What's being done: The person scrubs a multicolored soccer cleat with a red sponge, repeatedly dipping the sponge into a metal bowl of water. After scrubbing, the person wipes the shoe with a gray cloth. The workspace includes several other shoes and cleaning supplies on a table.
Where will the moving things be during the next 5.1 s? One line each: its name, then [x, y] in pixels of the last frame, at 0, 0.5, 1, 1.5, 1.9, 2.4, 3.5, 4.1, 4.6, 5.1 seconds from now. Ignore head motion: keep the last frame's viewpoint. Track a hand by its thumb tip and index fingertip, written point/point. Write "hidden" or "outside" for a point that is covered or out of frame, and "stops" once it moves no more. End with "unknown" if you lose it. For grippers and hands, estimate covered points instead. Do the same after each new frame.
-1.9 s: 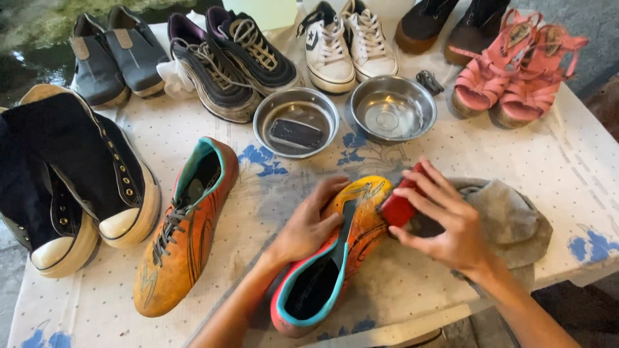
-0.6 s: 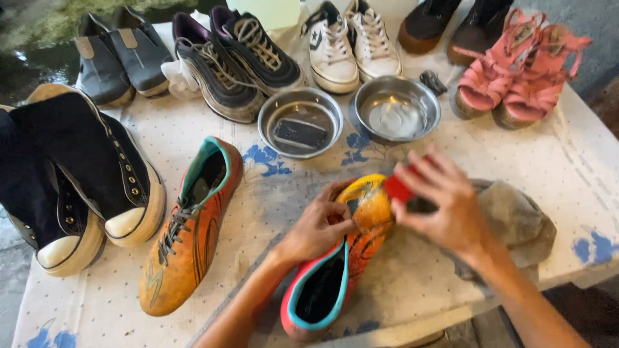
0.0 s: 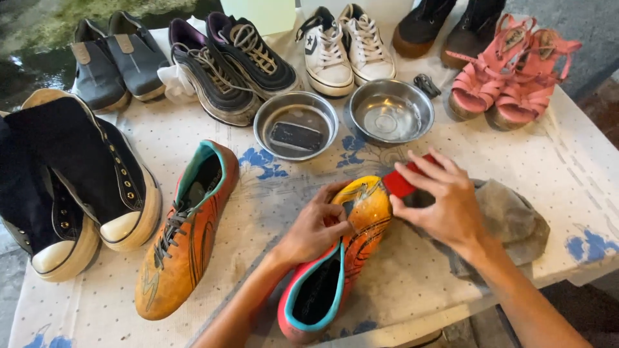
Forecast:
unlaced orange, red and yellow soccer cleat: [339, 254] [339, 257] [339, 256] [342, 258] [342, 258] [344, 257] [323, 254] [312, 246] stops
red scrubbing sponge brush: [410, 177] [408, 184] [394, 193] [382, 192] [388, 186] [403, 178] [384, 212] [395, 188] [387, 185] [383, 199]
left hand: [352, 230]/[345, 236] [353, 232]/[346, 238] [353, 232]/[347, 237] [354, 232]/[349, 237] [353, 232]/[349, 238] [354, 231]/[348, 237] [342, 219]/[330, 230] [330, 210]/[317, 217] [329, 210]/[340, 199] [326, 202]/[321, 212]
right hand: [395, 199]/[398, 171] [390, 213]/[388, 178] [377, 225]/[374, 191] [354, 213]/[368, 183] [365, 207]/[376, 177] [386, 201]/[392, 170] [379, 248]/[369, 222] [379, 219]/[392, 179] [369, 221]/[380, 182] [361, 230]/[366, 190]

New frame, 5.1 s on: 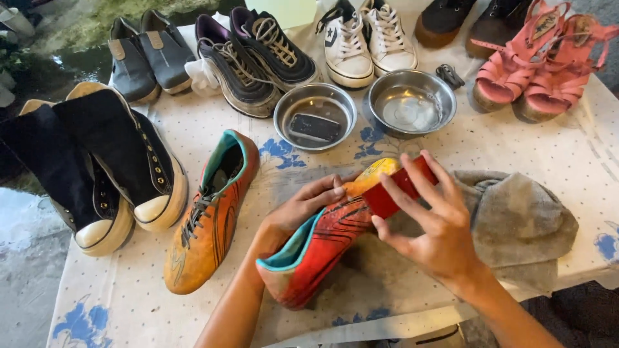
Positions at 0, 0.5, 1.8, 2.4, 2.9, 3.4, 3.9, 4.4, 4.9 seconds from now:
unlaced orange, red and yellow soccer cleat: [329, 232] [323, 232] [340, 243] [337, 245] [333, 245] [337, 247] [335, 243] [334, 241] [331, 238]
red scrubbing sponge brush: [399, 188] [396, 183] [394, 183] [370, 217] [373, 206] [384, 196] [410, 185] [409, 195] [400, 202]
left hand: [343, 191]/[337, 200] [339, 185]/[338, 192] [355, 203]/[367, 210] [353, 203]/[357, 215] [351, 202]/[355, 215] [353, 202]/[348, 220] [350, 199]/[348, 216] [349, 197]/[340, 215] [346, 196]/[338, 210]
right hand: [376, 218]/[382, 179] [377, 209]/[393, 168] [379, 209]/[382, 173] [362, 257]/[355, 208] [357, 239]/[360, 198] [372, 224]/[376, 179] [393, 216]/[403, 172] [392, 219]/[409, 180] [384, 228]/[405, 188]

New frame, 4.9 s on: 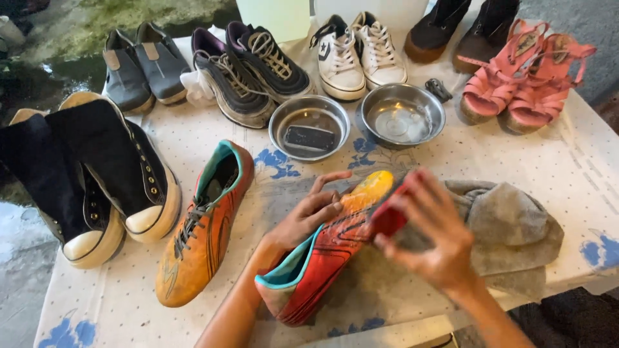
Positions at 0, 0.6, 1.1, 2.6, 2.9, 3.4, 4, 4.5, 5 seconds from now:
unlaced orange, red and yellow soccer cleat: [326, 246] [328, 247] [333, 252] [346, 261] [342, 254] [331, 252] [322, 247] [320, 242] [320, 242]
red scrubbing sponge brush: [394, 210] [402, 190] [390, 194] [393, 199] [394, 206] [378, 231] [389, 207] [377, 210] [369, 225]
left hand: [340, 204]/[333, 218] [340, 205]/[334, 218] [346, 207]/[347, 219] [363, 221]/[357, 235] [354, 212]/[346, 230] [344, 207]/[339, 222] [335, 200]/[331, 215] [329, 188]/[349, 180] [331, 192]/[348, 183]
right hand: [378, 236]/[398, 196] [384, 228]/[392, 189] [378, 222]/[380, 185] [382, 225]/[383, 187] [380, 240]/[382, 195] [366, 270]/[365, 225] [374, 232]/[390, 193] [363, 241]/[375, 202] [356, 257]/[362, 229]

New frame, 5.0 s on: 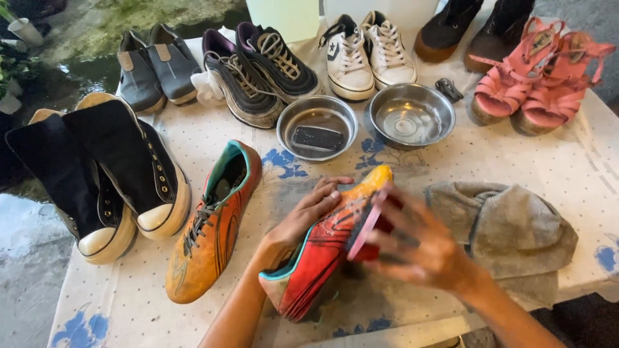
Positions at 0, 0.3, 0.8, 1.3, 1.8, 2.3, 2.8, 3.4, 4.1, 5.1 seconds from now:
unlaced orange, red and yellow soccer cleat: [326, 243] [327, 245] [339, 252] [341, 256] [340, 254] stops
red scrubbing sponge brush: [374, 227] [377, 214] [364, 234] [355, 245] [353, 253] [347, 267] [341, 268] [343, 274] [346, 266] [355, 241]
left hand: [337, 194]/[354, 185] [340, 194]/[356, 184] [351, 199]/[362, 209] [355, 206]/[369, 206] [353, 200]/[367, 203] [350, 199]/[362, 204] [351, 201]/[363, 201] [349, 198]/[364, 199] [351, 199]/[365, 200] [350, 198]/[361, 210]
right hand: [361, 259]/[367, 232] [368, 247]/[375, 212] [355, 272]/[353, 225] [349, 286]/[344, 233] [348, 295]/[342, 244] [337, 312]/[330, 260] [336, 313]/[328, 259] [334, 316]/[333, 269] [340, 309]/[341, 261] [344, 272]/[346, 228]

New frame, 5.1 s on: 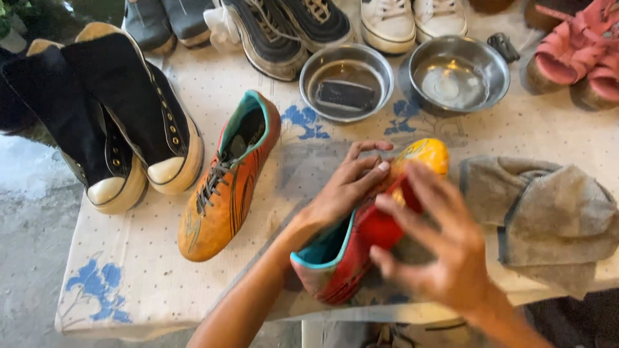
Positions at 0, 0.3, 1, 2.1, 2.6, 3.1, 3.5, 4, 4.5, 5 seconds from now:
unlaced orange, red and yellow soccer cleat: [367, 221] [364, 223] [362, 219] [370, 220] [372, 225] [375, 227] [373, 227] [377, 228] stops
red scrubbing sponge brush: [391, 215] [370, 249] [395, 229] [400, 224] [437, 171] [429, 178] [423, 176] [432, 161] [434, 155] [439, 182]
left hand: [383, 166]/[392, 180] [380, 163]/[385, 177] [376, 161]/[391, 164] [379, 161]/[395, 157] [382, 165]/[401, 161] [387, 169]/[406, 173] [387, 171]/[406, 169] [391, 171]/[401, 181] [396, 170]/[399, 189] [396, 178]/[377, 192]
right hand: [372, 247]/[383, 199] [362, 274]/[371, 226] [379, 259]/[396, 220] [385, 264]/[398, 214] [410, 202]/[422, 159] [409, 216]/[417, 166] [410, 210]/[411, 162] [415, 196]/[423, 145] [452, 188]/[430, 142] [433, 206]/[444, 162]

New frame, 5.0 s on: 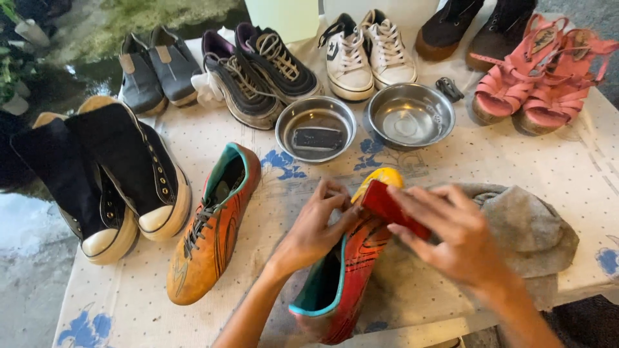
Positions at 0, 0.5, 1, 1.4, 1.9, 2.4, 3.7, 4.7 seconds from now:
red scrubbing sponge brush: [393, 209] [381, 230] [372, 232] [370, 228] [374, 237] [376, 228] [307, 108] [316, 122]
left hand: [358, 208]/[345, 221] [353, 227]/[347, 237] [353, 231]/[345, 191] [355, 232]/[332, 189] stops
right hand: [392, 231]/[393, 192] [374, 243]/[373, 197] [374, 247]/[361, 206] [371, 242]/[360, 201] [382, 261]/[360, 228] [383, 249]/[356, 221] [318, 123]/[296, 87] [411, 187]/[403, 137]

